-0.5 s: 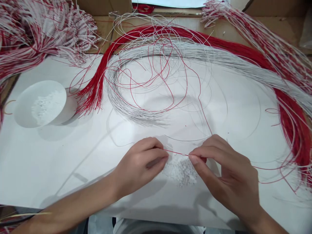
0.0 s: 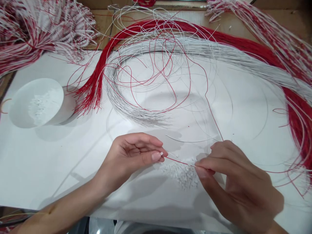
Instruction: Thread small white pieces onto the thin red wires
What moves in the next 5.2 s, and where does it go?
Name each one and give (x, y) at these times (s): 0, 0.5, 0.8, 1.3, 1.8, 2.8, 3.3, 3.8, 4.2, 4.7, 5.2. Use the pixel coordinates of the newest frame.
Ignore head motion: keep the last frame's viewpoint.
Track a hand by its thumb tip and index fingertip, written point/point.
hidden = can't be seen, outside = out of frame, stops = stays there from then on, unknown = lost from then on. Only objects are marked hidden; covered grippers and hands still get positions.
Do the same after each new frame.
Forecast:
thin red and white wire pair: (182, 162) (181, 163) (180, 164) (180, 165) (179, 164) (186, 167) (180, 170) (184, 157) (183, 157) (181, 163) (181, 162)
left hand: (162, 156)/(161, 149) (163, 158)/(162, 150) (164, 159)/(163, 147) (164, 159)/(162, 146) (162, 160)/(166, 146) (164, 174)/(185, 175) (167, 172)/(185, 171) (165, 156)/(171, 155) (164, 156)/(166, 157) (165, 161)/(164, 159) (168, 163)/(165, 160)
right hand: (201, 169)/(200, 175) (199, 167)/(198, 175) (198, 168)/(197, 177) (196, 170)/(194, 178) (196, 168)/(194, 175) (195, 166)/(199, 173) (190, 170)/(189, 176) (199, 162)/(199, 169) (201, 164)/(201, 171) (201, 171)/(202, 176) (200, 169)/(200, 174)

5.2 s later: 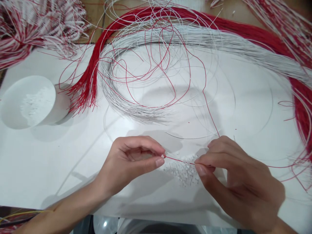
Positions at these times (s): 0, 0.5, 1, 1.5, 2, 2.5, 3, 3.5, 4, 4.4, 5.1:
thin red and white wire pair: (180, 161) (179, 162) (180, 165) (181, 167) (179, 167) (181, 166) (178, 164) (179, 157) (178, 162) stops
left hand: (167, 162)/(164, 158) (167, 162)/(165, 163) (166, 161)/(166, 161) (166, 161)/(164, 155) (164, 163)/(166, 162) (164, 164)/(167, 164) (164, 166)/(172, 153) (159, 163)/(166, 167) (162, 159)/(161, 154) (165, 163)/(161, 159) (163, 162)/(161, 154)
right hand: (201, 167)/(200, 173) (201, 167)/(198, 175) (199, 170)/(199, 178) (198, 169)/(200, 182) (201, 169)/(202, 181) (198, 168)/(199, 179) (196, 168)/(193, 175) (200, 163)/(197, 169) (201, 169)/(199, 176) stops

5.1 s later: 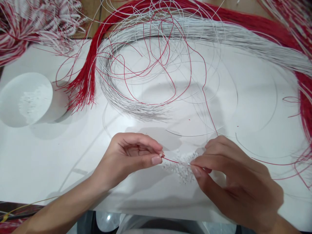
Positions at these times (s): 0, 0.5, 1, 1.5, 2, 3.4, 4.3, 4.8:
thin red and white wire pair: (176, 162) (176, 164) (176, 163) (179, 163) (179, 162) (176, 163) (177, 166) (191, 150)
small white plastic piece: (161, 155) (161, 155) (162, 156) (162, 158) (161, 157) (161, 155) (168, 165) hidden
left hand: (162, 160)/(160, 152) (163, 161)/(160, 153) (164, 162)/(163, 155) (165, 163)/(164, 158) (163, 162)/(161, 157) (164, 159)/(158, 148) (165, 170)/(173, 159) (173, 153)/(181, 148)
right hand: (199, 165)/(197, 175) (196, 167)/(195, 178) (197, 166)/(196, 175) (201, 166)/(199, 174) (204, 166)/(200, 175) (197, 169)/(195, 180) (193, 167)/(191, 175) (208, 159)/(207, 165)

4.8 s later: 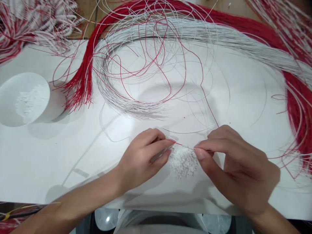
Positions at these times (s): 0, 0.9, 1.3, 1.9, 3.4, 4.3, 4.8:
thin red and white wire pair: (184, 146) (175, 152) (174, 153) (173, 154) (169, 158) (170, 157) (174, 147)
small white plastic piece: hidden (157, 146) (157, 148) (156, 147) (157, 149) (162, 155) hidden
left hand: (168, 150)/(176, 145) (159, 149)/(158, 147) (160, 152)/(160, 149) (160, 150)/(160, 150) (161, 149)/(161, 153) (162, 156)/(165, 157) (158, 163)/(165, 157)
right hand: (199, 153)/(198, 158) (195, 158)/(193, 163) (194, 159)/(192, 164) (194, 158)/(191, 164) (192, 162)/(189, 170) (190, 158)/(188, 166) (193, 154)/(191, 161)

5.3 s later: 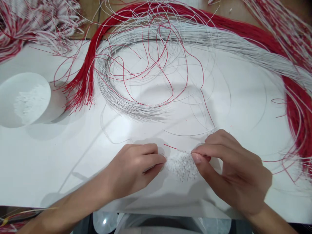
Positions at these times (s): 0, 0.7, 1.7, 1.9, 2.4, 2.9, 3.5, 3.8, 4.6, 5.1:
thin red and white wire pair: (177, 149) (175, 153) (172, 158) (171, 159) (171, 158) (172, 160) (176, 153) (174, 153) (173, 155) (172, 158)
small white plastic piece: hidden (158, 148) (159, 152) (159, 152) (159, 152) (164, 159) hidden hidden hidden hidden
right hand: (197, 157)/(196, 163) (197, 160)/(194, 166) (193, 161)/(189, 170) (191, 163)/(189, 172) (190, 161)/(190, 171) (187, 162)/(186, 170) (192, 157)/(190, 164) (196, 159)/(192, 166) (196, 160)/(192, 169) (195, 160)/(191, 169)

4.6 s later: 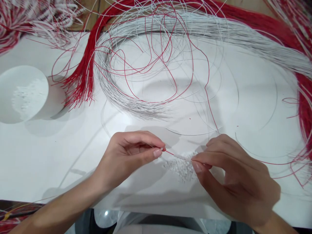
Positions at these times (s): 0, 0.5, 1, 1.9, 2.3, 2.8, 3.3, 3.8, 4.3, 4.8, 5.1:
thin red and white wire pair: (176, 156) (176, 159) (175, 159) (175, 159) (175, 159) (176, 160) (181, 150) (181, 155) (178, 161) (176, 161) (174, 162)
small white plastic piece: (161, 149) (162, 150) (162, 152) (163, 154) (167, 160) (169, 163) hidden hidden hidden hidden hidden
left hand: (165, 151)/(165, 152) (164, 154)/(165, 148) (160, 156)/(167, 141) (158, 158)/(171, 147) (162, 161)/(177, 151) (164, 164)/(178, 147) (160, 165)/(159, 172) (159, 156)/(157, 155) (160, 157)/(156, 156) (161, 158)/(157, 155) (161, 158)/(158, 154)
right hand: (201, 162)/(196, 172) (200, 162)/(196, 171) (199, 165)/(194, 171) (196, 164)/(194, 171) (195, 164)/(187, 164) (197, 165)/(184, 167) (207, 159)/(202, 156) (214, 166)/(208, 163) (217, 171)/(210, 174) (211, 170)/(203, 172) (207, 172)/(200, 174)

